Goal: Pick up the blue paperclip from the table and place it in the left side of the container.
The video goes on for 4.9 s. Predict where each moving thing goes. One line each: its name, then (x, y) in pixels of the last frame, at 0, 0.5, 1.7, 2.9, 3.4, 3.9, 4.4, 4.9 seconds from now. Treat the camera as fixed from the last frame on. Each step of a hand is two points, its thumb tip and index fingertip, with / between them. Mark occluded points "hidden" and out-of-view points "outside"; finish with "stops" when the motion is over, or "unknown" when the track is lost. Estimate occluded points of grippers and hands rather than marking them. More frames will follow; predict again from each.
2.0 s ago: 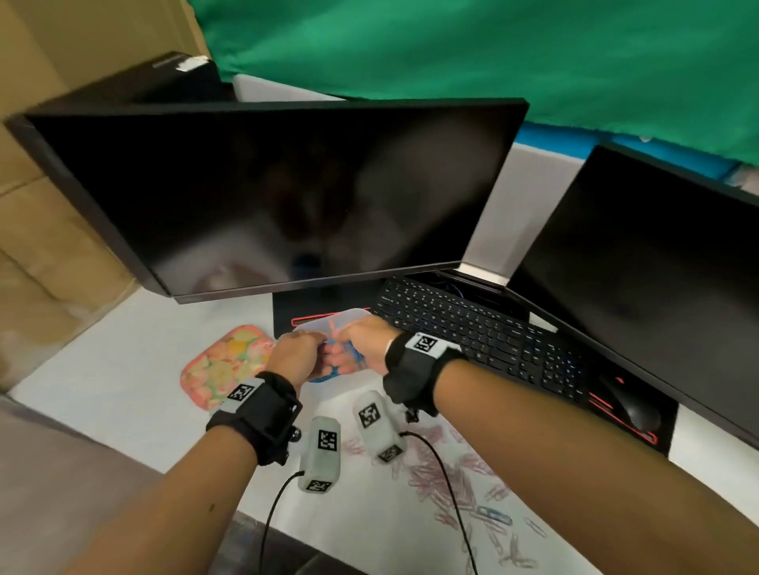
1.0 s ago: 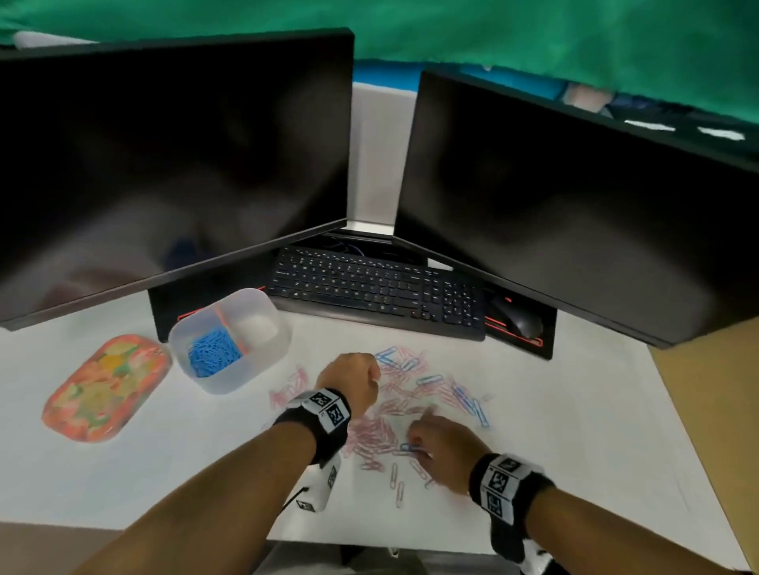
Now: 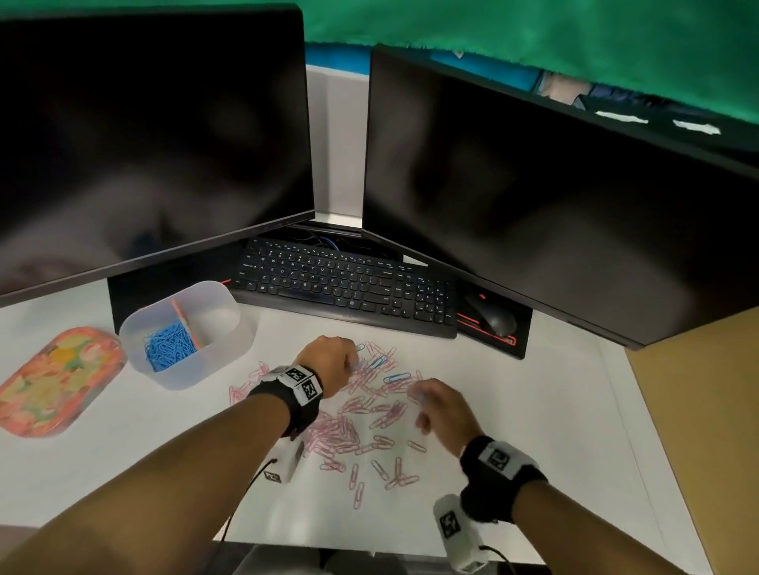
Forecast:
bunch of blue paperclips: (438, 404) (438, 404) (446, 403) (448, 395) (374, 384) (336, 361) (156, 339) hidden
left hand: (343, 362)/(356, 364) (339, 339)/(339, 336) (333, 379)/(337, 375) (371, 374)/(374, 375) (376, 346)/(392, 367) (330, 335)/(349, 345) (165, 317)/(167, 320) (188, 295)/(188, 293)
right hand: (422, 396)/(407, 396) (451, 408)/(463, 410) (442, 387)/(435, 390) (433, 406)/(433, 401) (396, 382)/(389, 384) (386, 347)/(379, 334) (410, 374)/(399, 369) (428, 377)/(415, 374)

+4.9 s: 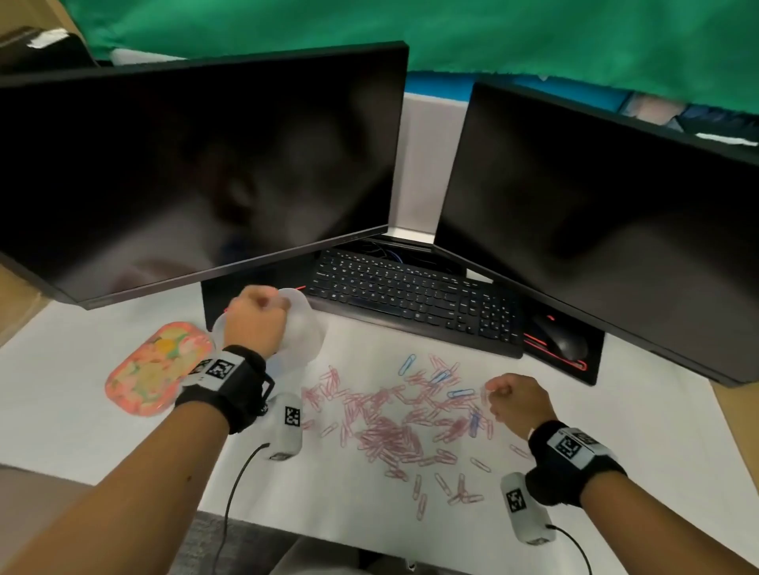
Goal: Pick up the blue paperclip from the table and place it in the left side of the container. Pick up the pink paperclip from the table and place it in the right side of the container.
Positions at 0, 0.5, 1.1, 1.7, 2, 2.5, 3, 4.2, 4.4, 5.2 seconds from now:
blue paperclip: (460, 394) (460, 394) (460, 394) (460, 394) (459, 390) (467, 388) (449, 377) hidden hidden hidden
blue paperclip: (441, 377) (441, 377) (441, 377) (441, 377) (443, 377) (446, 376) (374, 362) hidden hidden hidden
pile of pink paperclips: (394, 429) (394, 429) (394, 429) (394, 429) (394, 429) (394, 429) (394, 429) (394, 429) (394, 429) (413, 422)
left hand: (278, 299)/(276, 297) (407, 361)/(402, 359) (397, 361)/(397, 349) (422, 356)/(437, 351) (436, 369)/(436, 368) (428, 372)/(432, 374) (378, 354)/(389, 353) (265, 315)/(274, 315) (324, 397)/(318, 377) (403, 427)/(399, 371)
right hand: (495, 395)/(482, 391) (477, 411)/(481, 415) (486, 413)/(481, 417) (475, 387)/(459, 378) (476, 389)/(458, 382) (475, 393)/(461, 382) (437, 359)/(433, 369) (330, 318)/(322, 313) (433, 370)/(449, 349) (432, 404)/(454, 375)

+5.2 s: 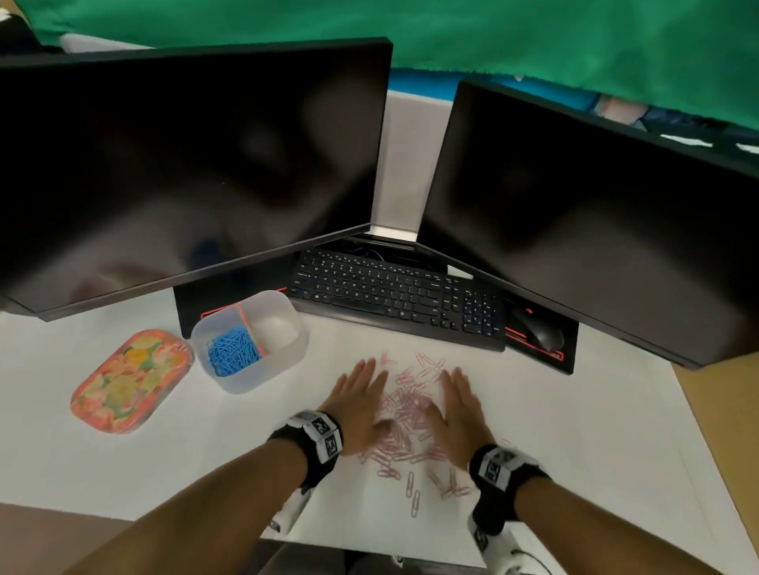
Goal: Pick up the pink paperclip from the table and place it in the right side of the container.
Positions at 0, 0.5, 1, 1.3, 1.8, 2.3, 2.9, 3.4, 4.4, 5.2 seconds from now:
pile of pink paperclips: (406, 421) (400, 436) (396, 435) (397, 438) (402, 434) (402, 434) (411, 425) (405, 411) (389, 429) (389, 429)
bunch of pink paperclips: hidden hidden hidden hidden hidden hidden hidden hidden (282, 311) (275, 331)
bunch of pink paperclips: hidden hidden hidden hidden hidden hidden hidden hidden (432, 399) (277, 301)
left hand: (394, 426)/(388, 371) (400, 424)/(411, 371) (319, 473)/(312, 400) (365, 493)/(365, 413) (317, 476)/(310, 447) (365, 464)/(362, 435) (388, 449)/(390, 380) (383, 405)/(396, 397) (282, 314)/(291, 312) (265, 374)/(266, 379)
right hand: (422, 402)/(442, 372) (407, 401)/(407, 365) (497, 454)/(518, 414) (437, 456)/(455, 411) (466, 521)/(485, 536) (415, 506)/(435, 524) (423, 466)/(435, 410) (425, 415)/(419, 412) (424, 406)/(416, 403) (279, 307)/(272, 310)

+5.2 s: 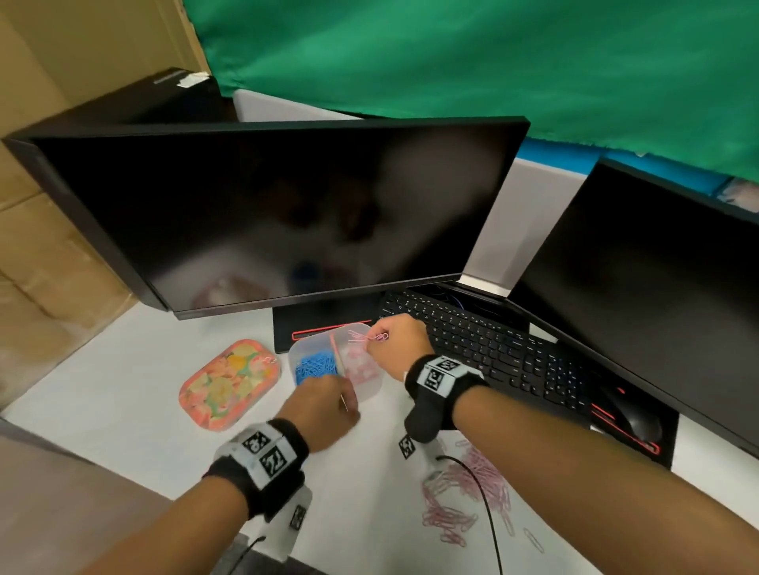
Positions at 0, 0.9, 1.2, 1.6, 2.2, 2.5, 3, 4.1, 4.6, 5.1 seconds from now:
pile of pink paperclips: (465, 492) (462, 484) (475, 499) (466, 505) (470, 505) (466, 504) (469, 505) (470, 475) (474, 484) (474, 484)
bunch of pink paperclips: hidden hidden hidden hidden hidden hidden hidden (437, 434) (365, 348) hidden
bunch of pink paperclips: hidden hidden hidden hidden hidden hidden hidden (494, 465) (456, 416) (377, 340)
left hand: (353, 405)/(353, 411) (421, 473)/(440, 421) (435, 505)/(466, 458) (437, 504)/(460, 449) (452, 552)/(446, 479) (434, 535)/(434, 473) (456, 552)/(457, 468) (440, 434)/(442, 431) (368, 345)/(367, 347) (337, 358)/(336, 361)
right hand: (374, 343)/(367, 345) (484, 476)/(487, 435) (506, 509)/(509, 454) (502, 558)/(495, 485) (502, 527)/(490, 489) outside (470, 556)/(479, 457) (488, 470)/(478, 472) (452, 425)/(444, 422) (374, 353)/(372, 351)

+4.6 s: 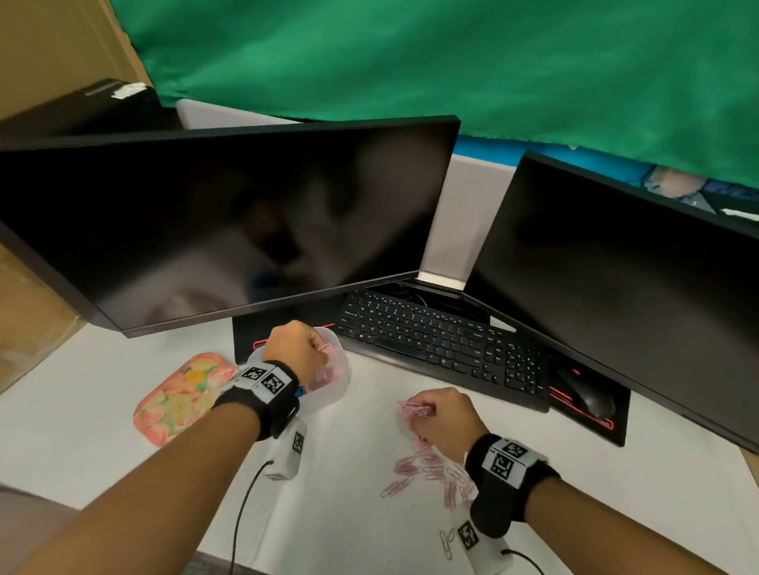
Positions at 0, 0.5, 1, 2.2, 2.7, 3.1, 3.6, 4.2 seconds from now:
pile of pink paperclips: (429, 471) (429, 471) (429, 471) (444, 503) (442, 502) (440, 497) (433, 484) (445, 488)
bunch of pink paperclips: (415, 410) (334, 343) hidden hidden hidden hidden hidden hidden
left hand: (326, 348)/(325, 350) (295, 364)/(294, 367) (336, 419)/(332, 417) (418, 491)/(431, 478) (418, 487)/(420, 478) (435, 495)/(428, 476) (405, 469)/(407, 472) (328, 346)/(328, 354)
right hand: (412, 419)/(404, 417) (332, 355)/(330, 354) (353, 342)/(344, 343) (453, 502)/(445, 501) (444, 526)/(435, 468) (438, 488)/(434, 486) (446, 474)/(440, 472) (463, 474)/(452, 434)

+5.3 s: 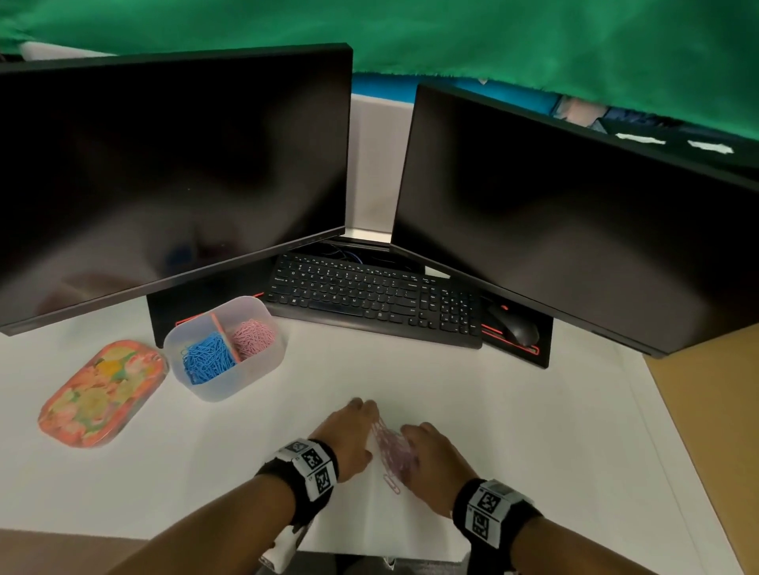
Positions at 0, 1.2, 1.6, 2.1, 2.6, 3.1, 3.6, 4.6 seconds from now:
pile of pink paperclips: (395, 452) (396, 416) (349, 377) (330, 391) (342, 400) (339, 391) (323, 393) (325, 399)
left hand: (372, 450)/(377, 419) (362, 399)/(377, 390) (346, 355)/(371, 364) (328, 374)/(348, 384) (339, 380)/(363, 392) (337, 374)/(360, 381) (320, 373)/(343, 381) (323, 375)/(346, 386)
right hand: (395, 462)/(396, 441) (397, 403)/(389, 414) (359, 376)/(345, 362) (390, 441)/(407, 424) (400, 412)/(396, 415) (400, 370)/(390, 355) (378, 426)/(363, 389) (375, 431)/(370, 431)

